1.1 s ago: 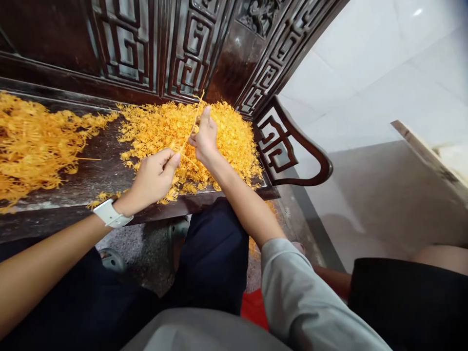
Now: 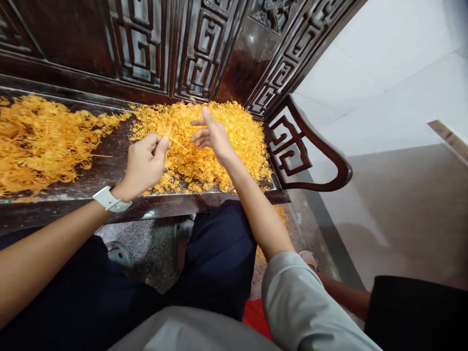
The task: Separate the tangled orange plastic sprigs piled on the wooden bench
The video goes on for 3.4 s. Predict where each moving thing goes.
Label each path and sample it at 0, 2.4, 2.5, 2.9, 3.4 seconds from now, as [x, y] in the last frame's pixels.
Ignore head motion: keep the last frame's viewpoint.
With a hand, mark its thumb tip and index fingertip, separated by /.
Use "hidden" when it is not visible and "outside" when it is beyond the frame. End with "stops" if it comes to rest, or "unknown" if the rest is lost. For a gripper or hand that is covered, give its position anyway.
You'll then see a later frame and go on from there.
orange plastic sprig: hidden [160, 116] [151, 114] [82, 77] [105, 82]
handful of orange plastic florets: hidden hidden hidden [121, 195] [181, 141]
right hand: [197, 107]/[192, 124] [165, 142]/[174, 142] [167, 156]/[158, 150] [120, 236]/[143, 237] [206, 108]/[215, 103]

